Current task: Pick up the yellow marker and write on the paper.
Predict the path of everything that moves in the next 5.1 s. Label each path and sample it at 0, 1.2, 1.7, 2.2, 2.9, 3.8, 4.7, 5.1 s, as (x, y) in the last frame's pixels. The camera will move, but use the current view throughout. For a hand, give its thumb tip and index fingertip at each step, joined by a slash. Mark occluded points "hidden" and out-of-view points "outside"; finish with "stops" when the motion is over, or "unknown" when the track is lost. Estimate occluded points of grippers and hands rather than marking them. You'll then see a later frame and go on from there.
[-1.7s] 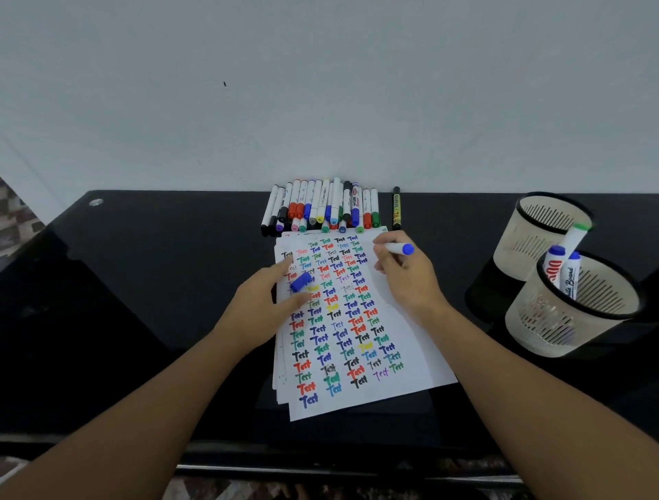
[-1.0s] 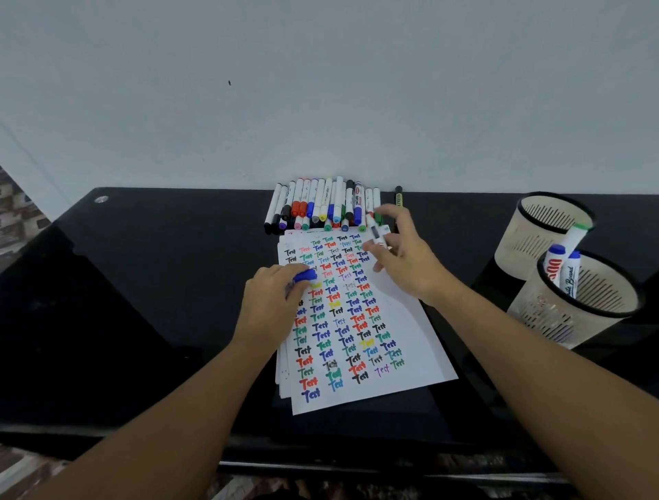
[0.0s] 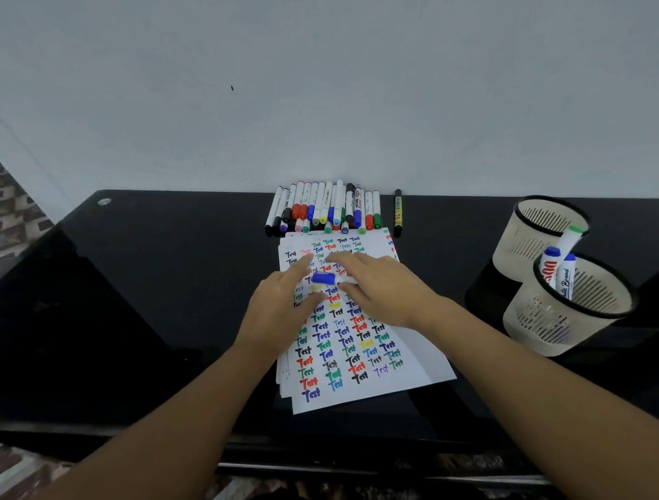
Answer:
white marker with blue ends: (345, 279) (395, 259) (555, 229) (576, 258) (549, 279) stops
blue marker cap: (323, 278) hidden (527, 262) hidden hidden hidden hidden hidden
yellow marker with black ends: (398, 212) (398, 212) (398, 212) (398, 212) (398, 212) (409, 211) (319, 286) (316, 288)
black marker cap: (397, 231) (397, 231) (397, 231) (397, 231) (397, 231) hidden (303, 287) (305, 289)
left hand: (324, 292)/(308, 249) (344, 338)/(325, 285) (343, 340)/(325, 287) (343, 340)/(324, 288) (328, 305)/(308, 266) (325, 302)/(309, 266) (307, 296)/(302, 283) (306, 297)/(303, 283)
right hand: (338, 279)/(325, 251) (385, 266)/(383, 272) (542, 231)/(556, 237) (554, 251)/(577, 248) (403, 251)/(399, 238) (416, 219)/(424, 224) (321, 290)/(320, 276) (318, 290)/(320, 282)

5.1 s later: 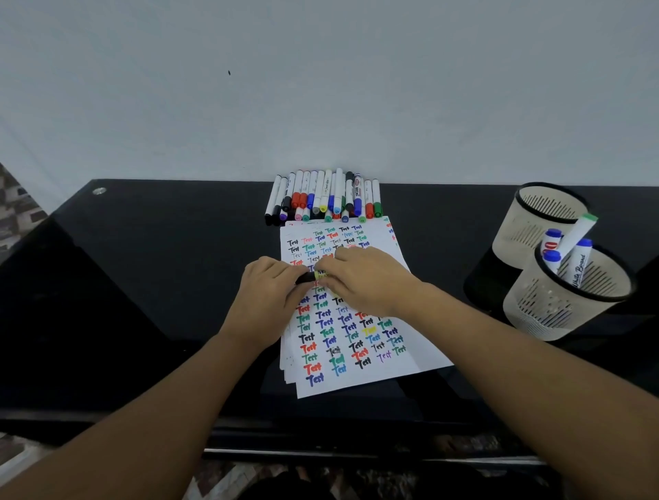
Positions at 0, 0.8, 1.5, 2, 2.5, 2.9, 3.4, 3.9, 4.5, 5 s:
yellow marker with black ends: (318, 275) (320, 279) (388, 242) (407, 240) (404, 239) (406, 238) (408, 242) (376, 265) (343, 267) (332, 268)
left hand: (308, 284)/(305, 271) (311, 286)/(305, 275) (326, 295)/(330, 265) (328, 296)/(325, 265) (329, 295)/(326, 265) (329, 296)/(325, 265) (326, 287)/(315, 250) (298, 277)/(297, 265) (298, 274)/(299, 258) (300, 281)/(303, 263)
right hand: (321, 277)/(322, 270) (317, 279)/(326, 276) (380, 241)/(382, 234) (379, 238)/(381, 247) (380, 239)/(378, 249) (380, 239)/(378, 247) (386, 234)/(382, 233) (379, 237)/(367, 227) (348, 266)/(338, 255) (334, 265)/(326, 257)

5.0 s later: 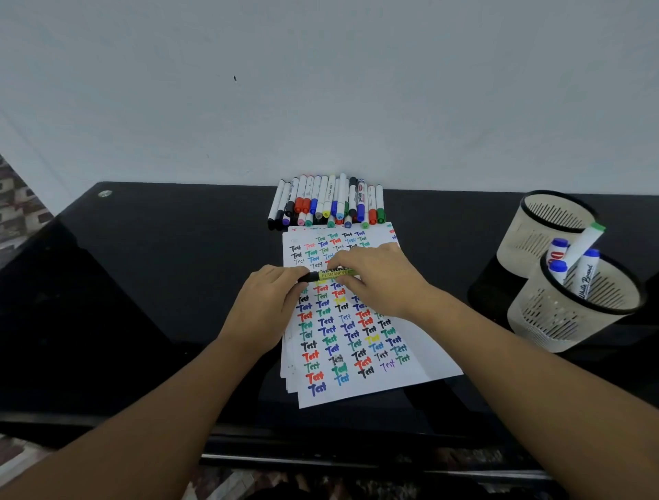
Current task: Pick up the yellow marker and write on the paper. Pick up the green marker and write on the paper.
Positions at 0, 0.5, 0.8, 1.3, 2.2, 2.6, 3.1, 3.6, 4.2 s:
yellow marker with black ends: (334, 274) (335, 281) (338, 264) (399, 252) (436, 262) hidden hidden hidden (457, 278)
black marker cap: (309, 276) (315, 282) (326, 257) (386, 243) (428, 257) hidden hidden hidden (440, 255)
white marker with green ends: (380, 202) (380, 202) (380, 202) (380, 202) (380, 202) (380, 202) (381, 203) (391, 199) (359, 263)
green marker cap: (381, 215) (381, 215) (381, 215) (381, 215) (381, 215) (381, 215) (383, 220) (402, 202) (347, 263)
left hand: (301, 287)/(304, 269) (306, 291)/(310, 271) (317, 290)/(298, 243) (321, 294)/(303, 264) (329, 295)/(306, 261) (326, 295)/(305, 261) stops
right hand: (335, 272)/(328, 264) (330, 281)/(322, 263) (342, 268)/(322, 233) (389, 255)/(378, 227) (428, 256)/(427, 239) (390, 226)/(379, 207) (384, 222)/(379, 212) (406, 207)/(405, 202) (340, 267)/(331, 246)

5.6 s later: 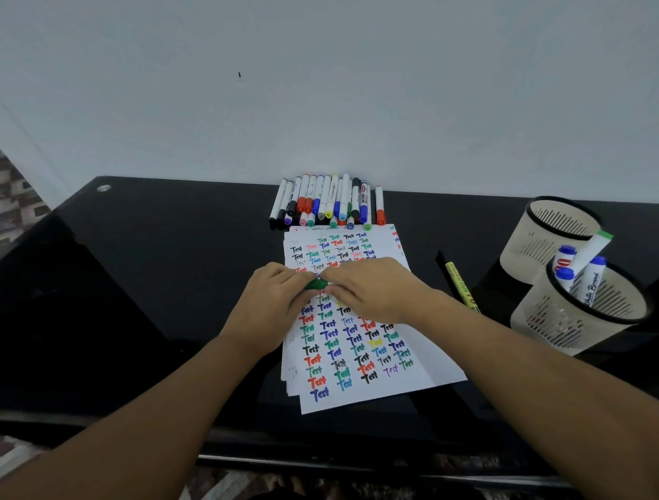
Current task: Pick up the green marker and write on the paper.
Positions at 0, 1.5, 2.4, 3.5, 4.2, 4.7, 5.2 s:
white marker with green ends: (329, 283) (410, 244) (410, 251) stops
green marker cap: (317, 283) (311, 280) (308, 272) stops
left hand: (313, 290)/(311, 276) (329, 295)/(343, 269) (330, 298)/(331, 270) (331, 298)/(331, 271) (332, 298)/(332, 271) (331, 299)/(331, 271) (331, 293)/(330, 252)
right hand: (326, 284)/(333, 288) (388, 246)/(381, 247) (386, 250)/(384, 263) (389, 250)/(389, 260) (390, 250)/(388, 263) stops

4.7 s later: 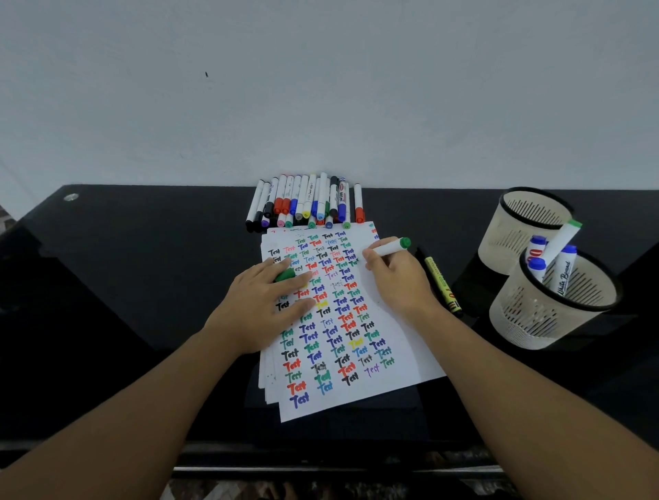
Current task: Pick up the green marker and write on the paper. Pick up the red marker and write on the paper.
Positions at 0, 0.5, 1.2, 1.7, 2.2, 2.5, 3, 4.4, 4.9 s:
white marker with green ends: (388, 248) (390, 249) (372, 235) (333, 268) (321, 277) (326, 260) (349, 261) (610, 236) (577, 251)
green marker cap: (285, 275) (286, 275) (288, 275) (289, 273) (296, 279) (310, 252) (337, 251) (574, 277) hidden
left hand: (309, 301)/(310, 272) (308, 295)/(306, 253) (283, 281)/(287, 266) (284, 281)/(288, 265) (288, 286)/(291, 266) (304, 290)/(278, 239) (308, 297)/(290, 264) (323, 345)/(304, 288) (323, 345)/(304, 288)
right hand: (368, 247)/(369, 267) (369, 247)/(371, 263) (360, 242)/(350, 221) (336, 272)/(326, 259) (315, 283)/(306, 262) (324, 261)/(302, 226) (348, 263)/(324, 233) (601, 238)/(612, 247) (558, 253)/(572, 236)

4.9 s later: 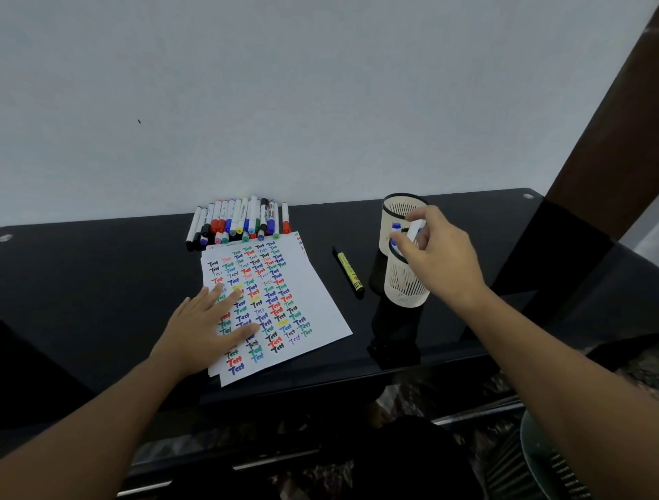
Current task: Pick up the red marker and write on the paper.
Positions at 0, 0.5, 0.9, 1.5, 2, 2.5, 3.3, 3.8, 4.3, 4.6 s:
white marker with green ends: (415, 230) (403, 246) stops
white marker with red cap: (285, 219) (285, 219) (285, 219) (286, 214) (288, 216) (289, 212) (274, 213) (248, 278) (237, 283) (233, 287)
left hand: (254, 325)/(239, 287) (251, 306)/(233, 275) (246, 300)/(232, 272) (245, 298)/(232, 271) (244, 299)/(232, 271) (245, 299)/(231, 270) (244, 297)/(230, 270) (229, 289)/(217, 265) (225, 293)/(224, 278) (226, 295)/(225, 281)
right hand: (397, 231)/(407, 219) (309, 235)/(311, 227) (292, 240)/(284, 229) (287, 233)/(291, 228) (287, 230)/(284, 221) (277, 232)/(288, 229) (271, 220)/(272, 209) (243, 278)/(242, 270) (237, 282)/(237, 280) (232, 285)/(235, 282)

